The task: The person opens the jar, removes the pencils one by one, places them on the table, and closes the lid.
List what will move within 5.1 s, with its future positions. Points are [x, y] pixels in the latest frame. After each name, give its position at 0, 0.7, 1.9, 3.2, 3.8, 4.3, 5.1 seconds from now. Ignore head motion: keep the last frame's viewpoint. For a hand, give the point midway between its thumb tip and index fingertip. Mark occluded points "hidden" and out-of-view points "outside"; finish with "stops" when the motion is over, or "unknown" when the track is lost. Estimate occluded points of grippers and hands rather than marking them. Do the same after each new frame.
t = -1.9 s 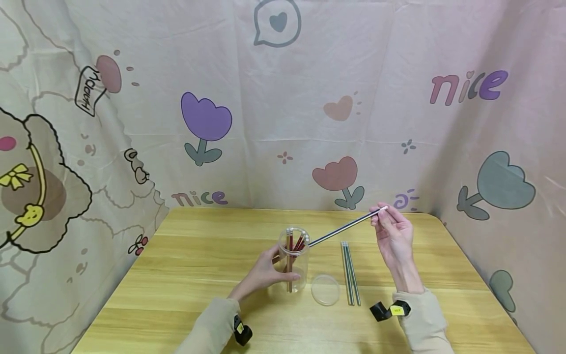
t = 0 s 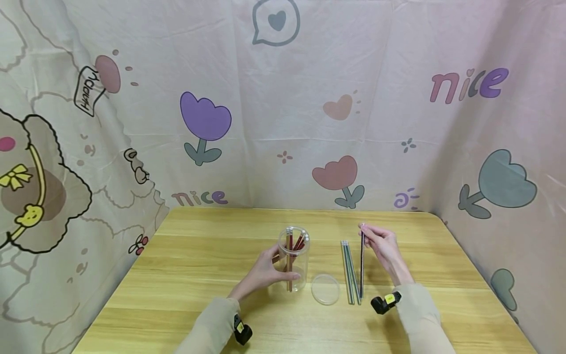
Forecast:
dark blue striped pencil: [363, 264] [363, 265] [359, 272] [355, 273] stops
right hand: [358, 228] [353, 232] [350, 242] [345, 246] stops

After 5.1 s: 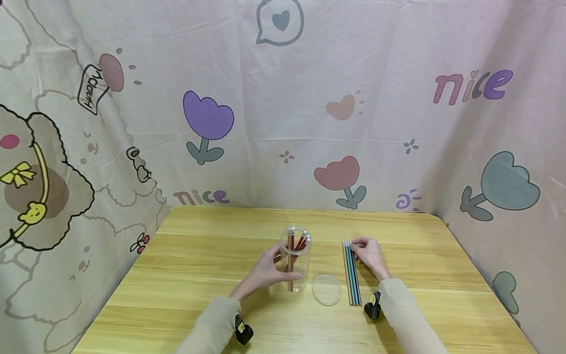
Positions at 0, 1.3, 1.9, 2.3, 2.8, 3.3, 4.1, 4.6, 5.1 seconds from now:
right hand: [347, 247] [345, 233] [321, 230] [306, 239] [304, 242] [303, 237] [298, 237] [300, 232] [305, 226]

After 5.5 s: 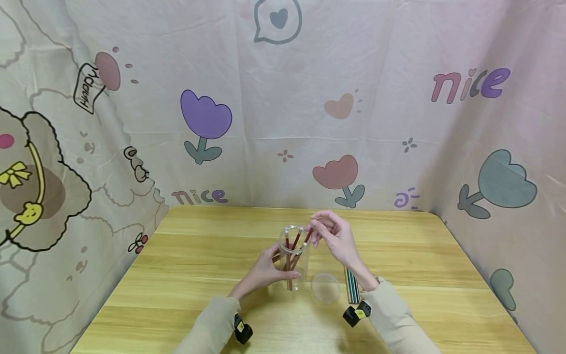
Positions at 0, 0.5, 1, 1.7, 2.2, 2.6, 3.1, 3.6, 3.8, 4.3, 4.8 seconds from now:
red striped pencil: [302, 247] [304, 240] [313, 231] [329, 222] [341, 218] [354, 221] [365, 233] [367, 248] [369, 250] [371, 258] [369, 262]
right hand: [306, 224] [312, 225] [327, 220] [353, 210] [371, 206] [385, 206] [390, 208] [379, 215] [377, 217] [370, 222] [364, 228]

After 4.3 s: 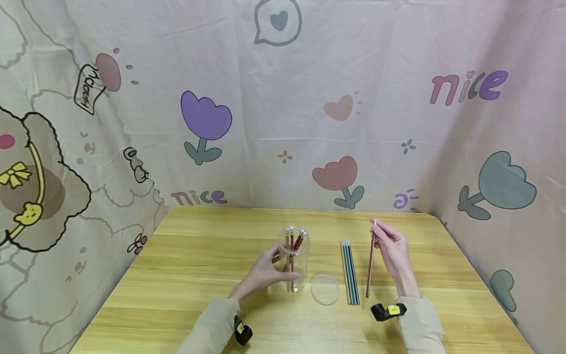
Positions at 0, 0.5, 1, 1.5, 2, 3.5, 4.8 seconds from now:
red striped pencil: [371, 260] [368, 263] [366, 267] [364, 268] [362, 269] [359, 272] [358, 273]
right hand: [369, 223] [363, 229] [360, 233] [359, 237] [356, 240] [351, 246] [350, 247]

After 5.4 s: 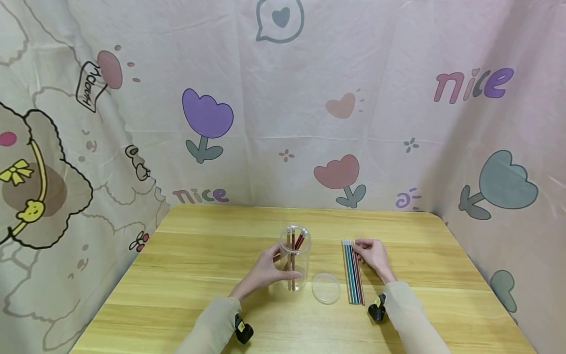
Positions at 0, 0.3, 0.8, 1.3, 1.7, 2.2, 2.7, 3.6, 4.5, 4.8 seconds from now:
right hand: [350, 246] [350, 247] [351, 244] [340, 231] [324, 228] [309, 232] [304, 235] [301, 237] stops

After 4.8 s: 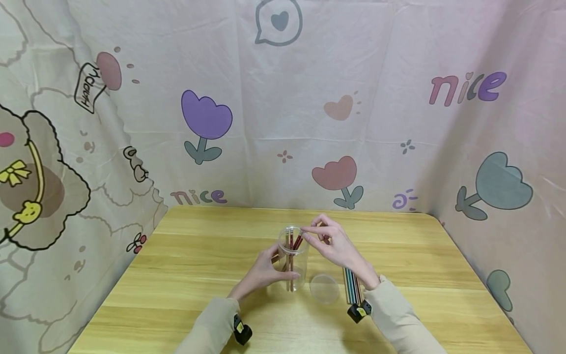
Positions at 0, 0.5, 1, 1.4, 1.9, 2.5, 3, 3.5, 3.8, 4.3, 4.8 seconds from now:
red striped pencil: [296, 245] [296, 246] [295, 246] [299, 248] [302, 244] [310, 232] [321, 225] [333, 219] [336, 217] [345, 217] [355, 238]
right hand: [298, 236] [294, 238] [293, 235] [300, 226] [308, 221] [326, 213] [339, 205] [356, 202] [360, 201] [372, 197] [364, 204]

